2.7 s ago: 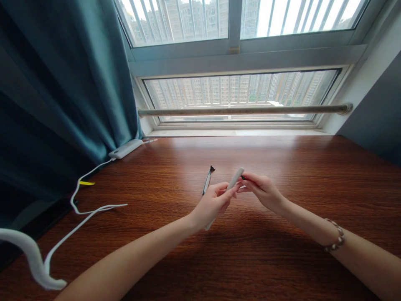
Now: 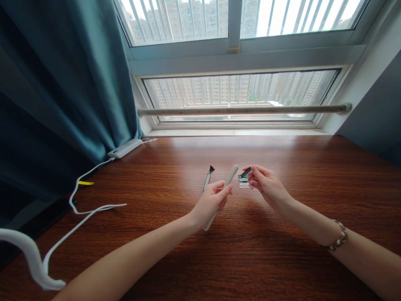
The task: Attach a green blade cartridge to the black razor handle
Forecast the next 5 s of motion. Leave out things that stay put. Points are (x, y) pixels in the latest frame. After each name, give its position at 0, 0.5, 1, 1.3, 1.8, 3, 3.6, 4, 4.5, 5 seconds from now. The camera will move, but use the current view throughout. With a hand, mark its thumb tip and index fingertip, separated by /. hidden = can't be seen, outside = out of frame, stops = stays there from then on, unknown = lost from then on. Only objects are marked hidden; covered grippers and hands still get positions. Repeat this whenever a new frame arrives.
white toothbrush: (221, 198) (224, 199) (223, 197) (223, 197) (222, 196) (224, 200) (222, 197) (229, 204) (225, 204) (221, 205)
green blade cartridge: (246, 172) (247, 169) (245, 167) (240, 175) (240, 172) (242, 170) (243, 172) (249, 166) stops
left hand: (232, 186)/(231, 194) (235, 189)/(234, 197) (232, 186)/(233, 194) (233, 185)/(233, 194) (231, 185)/(232, 193) (237, 191)/(236, 199) (233, 186)/(233, 194) (241, 196)/(239, 205) (231, 184)/(237, 198) (233, 186)/(232, 195)
right hand: (252, 168)/(245, 171) (251, 169)/(250, 171) (251, 171)/(249, 169) (247, 177)/(241, 174) (246, 178)/(240, 177) (247, 177)/(242, 175) (250, 179)/(244, 175) (252, 173)/(250, 171) (252, 168)/(250, 169) (250, 169)/(247, 169)

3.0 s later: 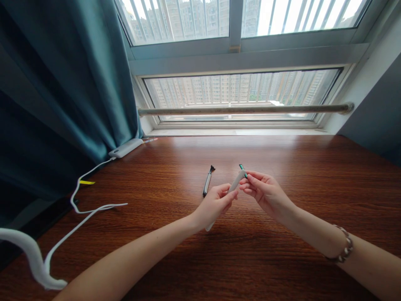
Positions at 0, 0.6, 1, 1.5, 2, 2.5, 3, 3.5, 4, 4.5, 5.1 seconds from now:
white toothbrush: (225, 200) (223, 197) (230, 204) (226, 204) (222, 205) (222, 204) (221, 203) (223, 206) (223, 208) (220, 206) (220, 206)
green blade cartridge: (243, 171) (245, 172) (250, 166) (250, 164) (247, 165) (243, 165) (247, 163) (248, 161) (246, 165) (249, 168) (255, 159)
left hand: (239, 191)/(237, 199) (234, 186)/(234, 195) (242, 197)/(240, 205) (232, 185)/(238, 198) (234, 186)/(233, 195) (235, 187)/(234, 195) (230, 184)/(228, 192) (231, 190)/(229, 192) (231, 192)/(231, 184) (232, 192)/(226, 183) (248, 186)/(245, 172)
right hand: (248, 177)/(243, 175) (251, 180)/(245, 175) (254, 173)/(251, 171) (253, 169)/(251, 169) (251, 169)/(248, 169) (248, 170)/(244, 167) (251, 167)/(247, 163) (252, 167)/(248, 152) (251, 171)/(245, 158) (255, 168)/(250, 165) (256, 164)/(251, 164)

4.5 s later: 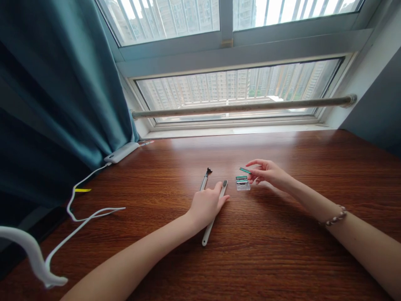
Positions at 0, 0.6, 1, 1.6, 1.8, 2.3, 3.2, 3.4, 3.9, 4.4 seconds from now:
green blade cartridge: (245, 171) (251, 161) (251, 162) (246, 167) (243, 173) (241, 175) (240, 175) (241, 172) (241, 175) (241, 177)
clear plastic cartridge tray: (242, 183) (240, 180) (239, 173) (235, 170) (237, 169) (239, 169) (238, 170) (237, 168) (238, 170) (239, 171)
green blade cartridge: (241, 178) (239, 175) (238, 168) (234, 165) (235, 165) (237, 164) (237, 164) (235, 162) (236, 164) (238, 166)
left hand: (227, 197)/(222, 187) (244, 190)/(241, 174) (246, 184)/(238, 168) (242, 179)/(234, 165) (242, 178)/(234, 164) (243, 181)/(237, 163) (239, 174)/(235, 162) (238, 172)/(234, 160) (239, 175)/(235, 162) (239, 176)/(237, 163)

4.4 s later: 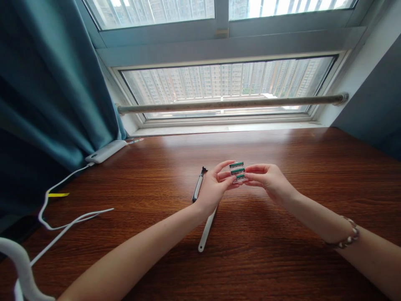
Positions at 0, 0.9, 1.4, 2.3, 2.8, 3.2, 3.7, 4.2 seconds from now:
green blade cartridge: (240, 176) (237, 177) (239, 178) (245, 187) (247, 185) (251, 184) stops
clear plastic cartridge tray: (238, 171) (237, 171) (238, 172) (244, 181) (246, 180) (251, 181) stops
green blade cartridge: (237, 165) (237, 165) (237, 167) (243, 174) (246, 174) (249, 175) (242, 174) (240, 182)
left hand: (238, 176)/(235, 162) (236, 173)/(235, 162) (237, 173)/(236, 162) (241, 181)/(242, 168) (244, 184)/(239, 174) (248, 189)/(248, 180) (248, 191)/(240, 172) (249, 190)/(244, 176)

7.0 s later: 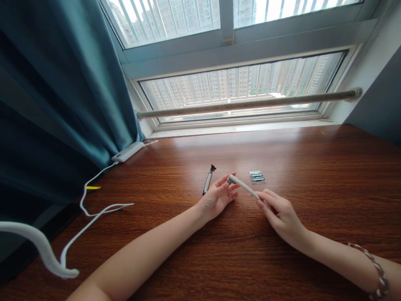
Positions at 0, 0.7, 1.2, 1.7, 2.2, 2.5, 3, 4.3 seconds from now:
white toothbrush: (254, 194) (253, 195) (257, 190) (255, 193) (258, 182) (257, 188) (255, 192) (258, 187)
green blade cartridge: (230, 181) (239, 191) (233, 181) (232, 179) (230, 180) (229, 178) (229, 178) (232, 182)
left hand: (229, 184)/(233, 174) (239, 197)/(241, 183) (232, 188)/(234, 176) (233, 188)/(234, 173) (234, 191)/(234, 173) (234, 189)/(233, 173) (232, 189)/(232, 172) (236, 192)/(234, 179)
right hand: (259, 202)/(251, 200) (258, 202)/(250, 199) (260, 198)/(253, 193) (258, 200)/(251, 196) (263, 190)/(256, 187) (261, 194)/(254, 189) (261, 199)/(252, 193) (262, 193)/(255, 189)

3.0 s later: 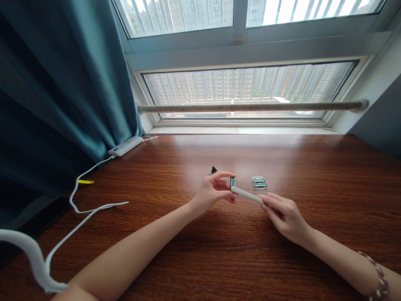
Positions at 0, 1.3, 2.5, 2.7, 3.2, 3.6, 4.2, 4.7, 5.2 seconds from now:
left hand: (236, 196)/(236, 178) (239, 199)/(237, 184) (238, 201)/(236, 183) (240, 203)/(238, 185) (239, 201)/(236, 185) (239, 201)/(232, 187) (238, 194)/(241, 188) (238, 194)/(241, 187) (239, 203)/(237, 175)

